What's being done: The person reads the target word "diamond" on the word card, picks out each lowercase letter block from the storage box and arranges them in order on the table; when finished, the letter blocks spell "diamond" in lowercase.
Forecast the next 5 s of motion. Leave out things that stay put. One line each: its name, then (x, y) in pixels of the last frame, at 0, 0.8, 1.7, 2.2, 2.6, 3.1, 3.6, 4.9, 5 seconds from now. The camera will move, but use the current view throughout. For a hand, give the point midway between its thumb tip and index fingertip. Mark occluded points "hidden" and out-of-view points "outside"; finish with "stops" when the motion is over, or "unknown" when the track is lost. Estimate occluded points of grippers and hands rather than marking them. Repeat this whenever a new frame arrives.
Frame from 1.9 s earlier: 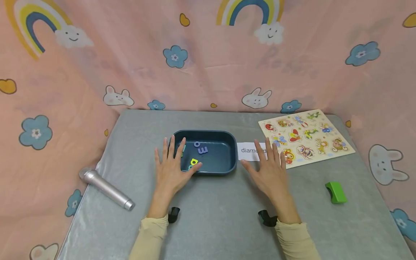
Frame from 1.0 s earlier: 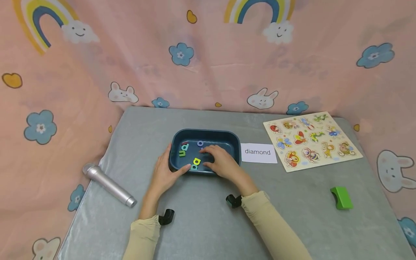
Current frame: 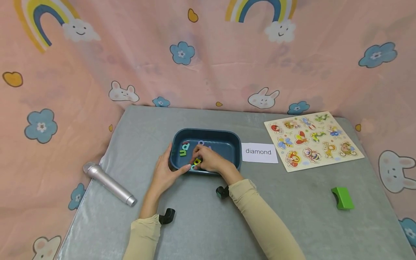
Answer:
teal letter d: (194, 167) (196, 165) (194, 162) (197, 156) (222, 156) (248, 163) (247, 174) stops
right hand: (198, 167) (200, 163) (200, 163) (202, 157) (221, 157) (253, 165) (253, 170) (247, 153) (240, 151)

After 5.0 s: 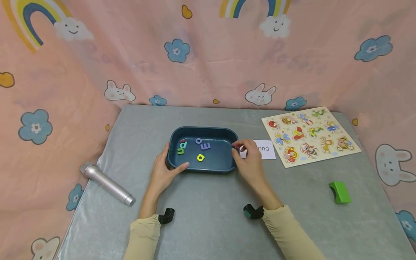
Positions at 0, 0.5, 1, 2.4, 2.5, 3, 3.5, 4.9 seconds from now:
red letter i: (183, 141) (183, 141) (183, 141) (191, 147) (193, 147) (215, 150) (248, 161) hidden
right hand: (238, 148) (205, 147) (192, 148) (196, 147) (197, 147) (217, 151) (252, 161) (248, 159)

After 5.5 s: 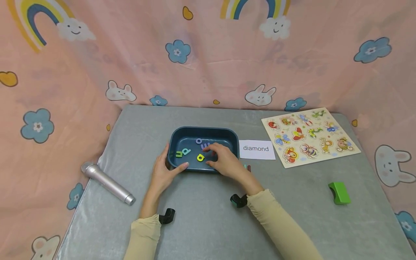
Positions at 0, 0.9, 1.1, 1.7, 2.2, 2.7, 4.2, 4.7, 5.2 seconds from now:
yellow letter a: (200, 157) (200, 157) (200, 154) (235, 151) (254, 161) (256, 170) stops
right hand: (211, 156) (204, 158) (204, 155) (237, 152) (257, 162) (260, 169) (215, 147) (210, 146) (210, 150)

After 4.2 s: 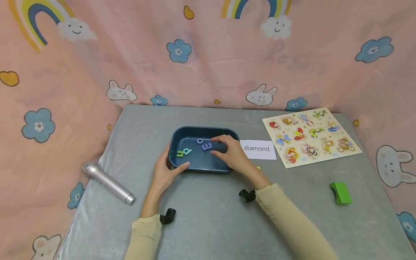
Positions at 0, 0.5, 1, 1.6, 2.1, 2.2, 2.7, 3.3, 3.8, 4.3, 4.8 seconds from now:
purple letter m: (207, 146) (207, 146) (207, 148) (206, 148) (223, 146) (230, 144) (267, 155) (268, 168) (267, 170) stops
right hand: (216, 147) (210, 146) (211, 149) (211, 149) (224, 146) (232, 146) (266, 154) (271, 167) (269, 171) (269, 171) (264, 159)

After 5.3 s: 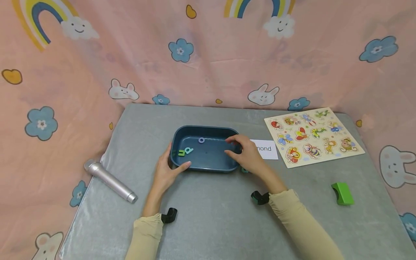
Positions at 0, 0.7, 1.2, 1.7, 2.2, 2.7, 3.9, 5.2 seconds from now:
purple letter o: (202, 140) (202, 140) (204, 144) (206, 149) (210, 150) (235, 148) (281, 167) (279, 173)
right hand: (231, 146) (208, 144) (210, 148) (211, 150) (214, 151) (239, 148) (283, 166) (280, 165)

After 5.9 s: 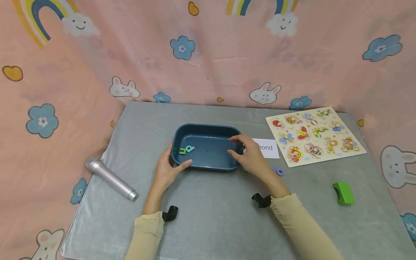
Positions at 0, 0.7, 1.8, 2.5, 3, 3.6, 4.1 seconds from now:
green letter n: (182, 151) (182, 151) (189, 155) (206, 149) (248, 151) (278, 158) (292, 169)
right hand: (234, 146) (200, 149) (193, 157) (208, 150) (249, 152) (281, 156) (296, 168)

